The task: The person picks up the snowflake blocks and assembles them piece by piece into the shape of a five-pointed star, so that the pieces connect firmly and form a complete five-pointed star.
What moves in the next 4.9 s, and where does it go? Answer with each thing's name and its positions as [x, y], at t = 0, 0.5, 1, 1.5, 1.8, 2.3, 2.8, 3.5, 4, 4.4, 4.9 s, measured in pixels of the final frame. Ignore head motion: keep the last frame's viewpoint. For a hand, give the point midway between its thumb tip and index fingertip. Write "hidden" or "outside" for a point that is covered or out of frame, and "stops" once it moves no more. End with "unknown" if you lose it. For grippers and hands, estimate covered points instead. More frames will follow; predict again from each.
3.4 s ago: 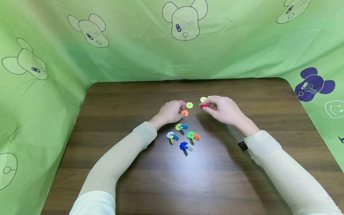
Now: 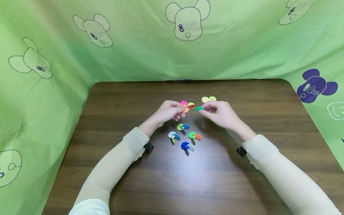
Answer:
orange snowflake block: [187, 109] [188, 112] [186, 111] [174, 114] [173, 115] [175, 115] [179, 114] [181, 115] [182, 116] [183, 116] [179, 121]
red snowflake block: [191, 106] [193, 109] [190, 108] [179, 110] [178, 112] [180, 112] [185, 112] [186, 114] [187, 115] [187, 115] [184, 117]
dark green snowflake block: [199, 109] [194, 112] [191, 112] [180, 115] [179, 116] [180, 117] [185, 117] [186, 119] [188, 121] [187, 121] [183, 124]
yellow-green snowflake block: [191, 105] [191, 105] [191, 105] [191, 105] [190, 105] [194, 107] [192, 111] [193, 112] [193, 113] [193, 113] [189, 116]
left hand: [194, 110] [196, 112] [195, 113] [183, 115] [183, 116] [184, 116] [188, 115] [191, 117] [192, 118] [192, 116] [189, 117]
right hand: [209, 111] [204, 115] [200, 115] [203, 106] [199, 105] [204, 105] [203, 109] [203, 111] [202, 111] [202, 111] [199, 110]

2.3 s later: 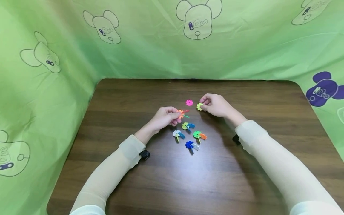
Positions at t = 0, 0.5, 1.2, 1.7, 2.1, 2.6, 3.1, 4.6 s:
orange snowflake block: [181, 114] [185, 113] [187, 115] [188, 116] [189, 115] [185, 120] [177, 119] [178, 119]
red snowflake block: [186, 112] [191, 111] [193, 114] [193, 114] [194, 115] [190, 117] [182, 116] [183, 117]
dark green snowflake block: [187, 116] [191, 117] [193, 119] [194, 120] [193, 121] [189, 123] [183, 122] [184, 122]
yellow-green snowflake block: [200, 107] [199, 111] [200, 112] [201, 113] [200, 113] [196, 115] [188, 114] [189, 114]
yellow and blue three-block snowflake unit: [186, 126] [186, 126] [186, 126] [186, 126] [186, 126] [186, 126] [186, 126] [197, 103]
left hand: [190, 115] [194, 115] [197, 117] [198, 118] [198, 116] [195, 117] [188, 115] [189, 116]
right hand: [210, 105] [209, 109] [209, 111] [209, 111] [209, 111] [205, 110] [203, 112] [209, 104]

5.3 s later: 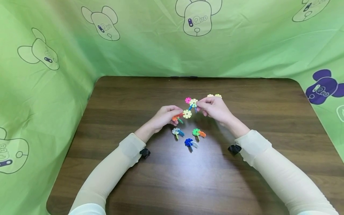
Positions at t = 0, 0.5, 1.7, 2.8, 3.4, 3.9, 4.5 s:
orange snowflake block: [176, 118] [176, 120] [169, 118] [172, 117] [173, 121] [173, 126] [174, 126]
red snowflake block: [181, 115] hidden hidden hidden hidden [177, 121] [178, 122]
dark green snowflake block: [181, 121] [180, 121] [174, 118] [179, 117] [180, 120] [180, 125] [181, 127]
yellow-green snowflake block: [187, 113] [186, 116] [178, 110] [181, 109] [182, 113] [182, 116] [183, 117]
yellow and blue three-block snowflake unit: [193, 104] [193, 105] [181, 100] [183, 98] [183, 104] stops
pink snowflake block: [188, 100] [188, 100] [188, 100] [192, 107] [191, 110] stops
left hand: [192, 112] [193, 113] [185, 109] [188, 108] [189, 105] stops
right hand: [205, 105] [204, 106] [197, 100] [202, 107] stops

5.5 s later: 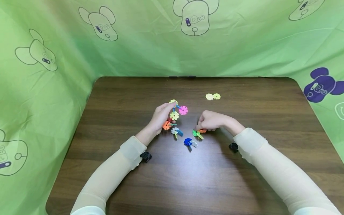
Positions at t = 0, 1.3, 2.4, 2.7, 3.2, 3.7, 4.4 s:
orange snowflake block: [167, 125] [171, 125] [177, 136] [177, 136] [179, 136] [177, 133] [177, 131]
red snowflake block: [170, 121] [174, 120] [178, 130] [178, 130] [180, 130] [178, 127] [177, 124]
dark green snowflake block: [174, 125] [178, 124] [182, 134] [182, 133] [183, 131] [184, 130] [183, 126]
yellow-green snowflake block: [174, 115] [178, 114] [180, 124] [180, 123] [181, 124] [180, 120] [177, 118]
yellow and blue three-block snowflake unit: [174, 104] [176, 104] [173, 110] [173, 111] [173, 111] [170, 109] [167, 108]
green, orange and yellow snowflake unit: [197, 133] [198, 103] [195, 106] [195, 107] [195, 108] [192, 103] [187, 99]
left hand: [185, 107] [188, 107] [194, 113] [194, 113] [195, 114] [193, 109] [188, 104]
right hand: [208, 130] [208, 106] [206, 109] [206, 110] [207, 110] [208, 104] [217, 95]

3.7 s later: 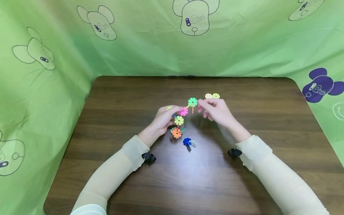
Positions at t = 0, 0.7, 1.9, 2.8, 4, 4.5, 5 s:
orange snowflake block: [177, 133] [177, 131] [181, 131] [187, 134] [192, 138] [190, 136] [182, 129]
red snowflake block: [178, 127] [176, 124] [181, 125] [186, 128] [190, 134] [186, 131] [178, 124]
dark green snowflake block: [183, 130] [182, 126] [187, 126] [192, 128] [195, 132] [193, 129] [184, 122]
yellow-green snowflake block: [179, 120] [177, 118] [180, 118] [184, 121] [187, 128] [182, 125] [174, 120]
yellow and blue three-block snowflake unit: [170, 109] [166, 108] [173, 114] [175, 118] [176, 126] [172, 124] [163, 120]
pink snowflake block: [184, 111] [179, 108] [183, 108] [184, 111] [184, 118] [179, 116] [169, 111]
green, orange and yellow snowflake unit: [192, 103] [187, 99] [189, 99] [188, 100] [184, 105] [178, 104] [168, 99]
cream snowflake block: [209, 96] [209, 96] [196, 112] [195, 110] [193, 113] [188, 110] [177, 105]
left hand: [192, 109] [188, 104] [191, 106] [193, 107] [195, 108] [191, 105] [180, 100]
right hand: [208, 104] [217, 95] [207, 112] [206, 111] [204, 113] [201, 110] [205, 126]

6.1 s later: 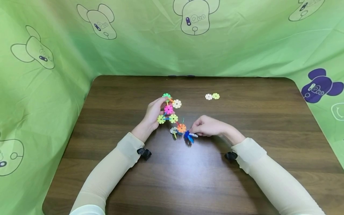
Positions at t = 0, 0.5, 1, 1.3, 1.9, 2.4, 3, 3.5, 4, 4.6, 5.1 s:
orange snowflake block: [182, 128] [188, 133] [192, 135] [192, 132] [192, 133] [194, 135] [193, 133] [192, 132] [193, 131] [194, 128] [198, 125]
red snowflake block: [177, 124] [185, 128] [187, 130] [187, 128] [188, 129] [189, 131] [188, 129] [187, 128] [187, 127] [189, 124] [193, 123]
dark green snowflake block: [183, 121] [191, 126] [193, 128] [193, 125] [193, 126] [195, 128] [193, 126] [192, 124] [192, 123] [194, 121] [197, 117]
yellow-green snowflake block: [174, 118] [180, 123] [183, 124] [182, 122] [182, 123] [184, 126] [183, 125] [181, 124] [182, 123] [183, 121] [187, 120]
yellow and blue three-block snowflake unit: [162, 119] [169, 123] [172, 125] [171, 123] [172, 125] [173, 128] [171, 128] [170, 127] [171, 127] [173, 125] [176, 126]
pink snowflake block: [169, 109] [176, 114] [178, 115] [177, 113] [178, 117] [179, 119] [176, 118] [174, 117] [175, 115] [176, 114] [178, 114]
green, orange and yellow snowflake unit: [167, 98] [175, 102] [177, 103] [175, 103] [175, 103] [174, 106] [171, 106] stops
cream snowflake block: [177, 103] [184, 108] [186, 109] [184, 107] [185, 108] [186, 110] [183, 109] [181, 107] [182, 107] [182, 105] [183, 104]
blue and white three-block snowflake unit: [189, 136] [197, 102] [196, 101] [197, 103] [198, 105] [197, 106] [194, 103] [191, 102] [192, 101] [191, 98] [191, 96]
white snowflake block: [209, 97] [209, 97] [209, 97] [209, 97] [209, 97] [209, 97] [209, 97] [208, 96] [209, 97] [200, 106] [196, 110]
left hand: [179, 98] [186, 102] [188, 104] [187, 103] [192, 108] [194, 111] [191, 109] [188, 107] [189, 106] [190, 104] [190, 104]
right hand: [203, 133] [210, 104] [208, 103] [208, 106] [209, 111] [209, 112] [209, 107] [218, 94] [218, 98] [211, 106] [206, 110]

